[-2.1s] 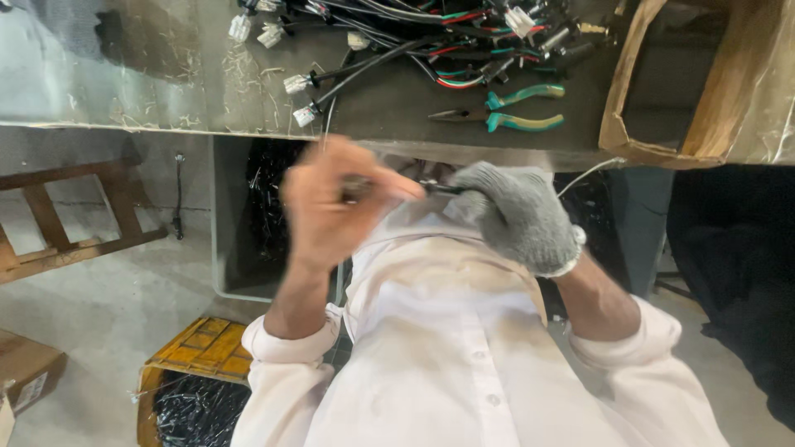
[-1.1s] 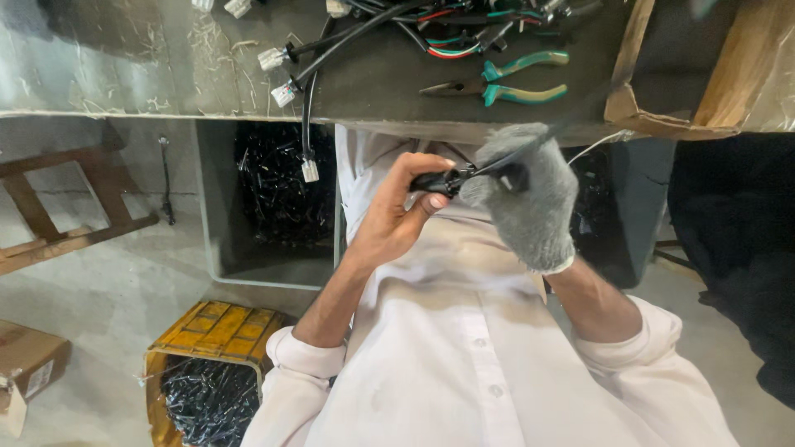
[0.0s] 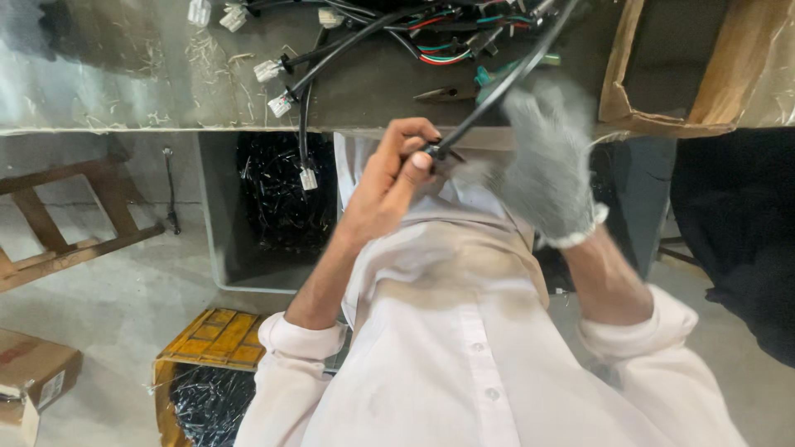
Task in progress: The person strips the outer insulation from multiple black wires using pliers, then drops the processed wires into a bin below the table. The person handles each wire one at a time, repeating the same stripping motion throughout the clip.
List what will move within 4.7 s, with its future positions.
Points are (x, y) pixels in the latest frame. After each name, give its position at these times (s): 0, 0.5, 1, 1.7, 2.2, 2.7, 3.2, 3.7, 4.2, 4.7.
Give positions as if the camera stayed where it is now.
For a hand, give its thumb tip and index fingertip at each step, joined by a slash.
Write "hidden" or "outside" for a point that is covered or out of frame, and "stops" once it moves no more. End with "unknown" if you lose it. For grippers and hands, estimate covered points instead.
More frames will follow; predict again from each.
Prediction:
teal-handled pliers: (489, 86) (467, 190) (470, 178) (461, 189) (472, 184) (464, 179) (481, 99) (491, 75) stops
black wire harness: (499, 92) (500, 109) (509, 104) (484, 99) (521, 118) (495, 91) hidden hidden hidden hidden
black wire harness: hidden hidden hidden hidden hidden hidden hidden outside (385, 10) (412, 131)
left hand: (433, 158)/(433, 134) (441, 195)/(425, 165) (439, 194)/(427, 164) (423, 172)/(416, 144) (432, 192)/(436, 167) (449, 170)/(425, 141) (281, 176)/(225, 166) outside outside (357, 141)/(358, 116)
right hand: (457, 162)/(506, 111) (449, 198)/(459, 177) (453, 188)/(456, 160) (443, 203)/(450, 159) (446, 193)/(447, 168) (436, 186)/(438, 161) (444, 133)/(473, 70) (494, 105)/(524, 73) (485, 89)/(543, 41) (489, 156)/(491, 145)

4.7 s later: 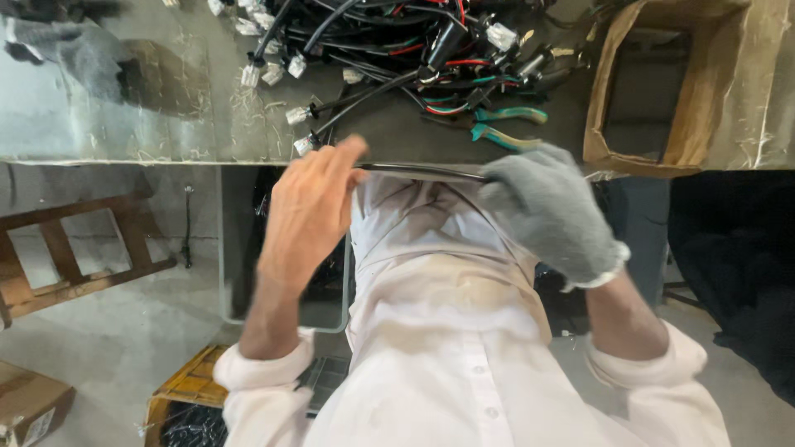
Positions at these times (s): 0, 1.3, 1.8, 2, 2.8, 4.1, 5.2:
teal-handled pliers: (486, 125) (486, 125) (486, 125) (486, 125) (499, 190) (474, 219) (482, 217)
black wire harness: (419, 170) (562, 161) (565, 169) (540, 162) (508, 140) (521, 168) (555, 158)
left hand: (371, 178)/(372, 157) (426, 196)/(437, 200) (457, 227)/(458, 202) (455, 224)/(457, 199) (445, 215)/(428, 178) (440, 230)/(430, 204) (445, 226)/(441, 204)
right hand: (486, 193)/(487, 183) (453, 212)/(457, 191) (473, 211)/(473, 198) (463, 224)/(467, 202) (491, 185)/(501, 166) (458, 228)/(460, 202) (464, 229)/(468, 207)

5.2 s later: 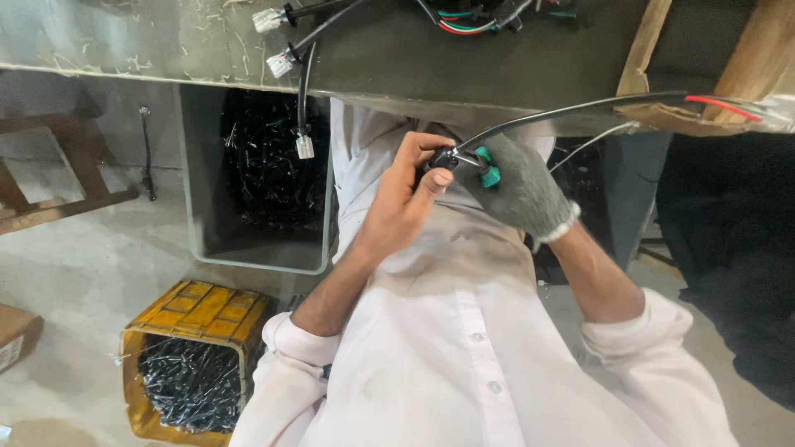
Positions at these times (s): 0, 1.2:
teal-handled pliers: (486, 168) (523, 48)
left hand: (447, 177)/(444, 150) outside
right hand: (464, 179)/(471, 155) (524, 68)/(576, 33)

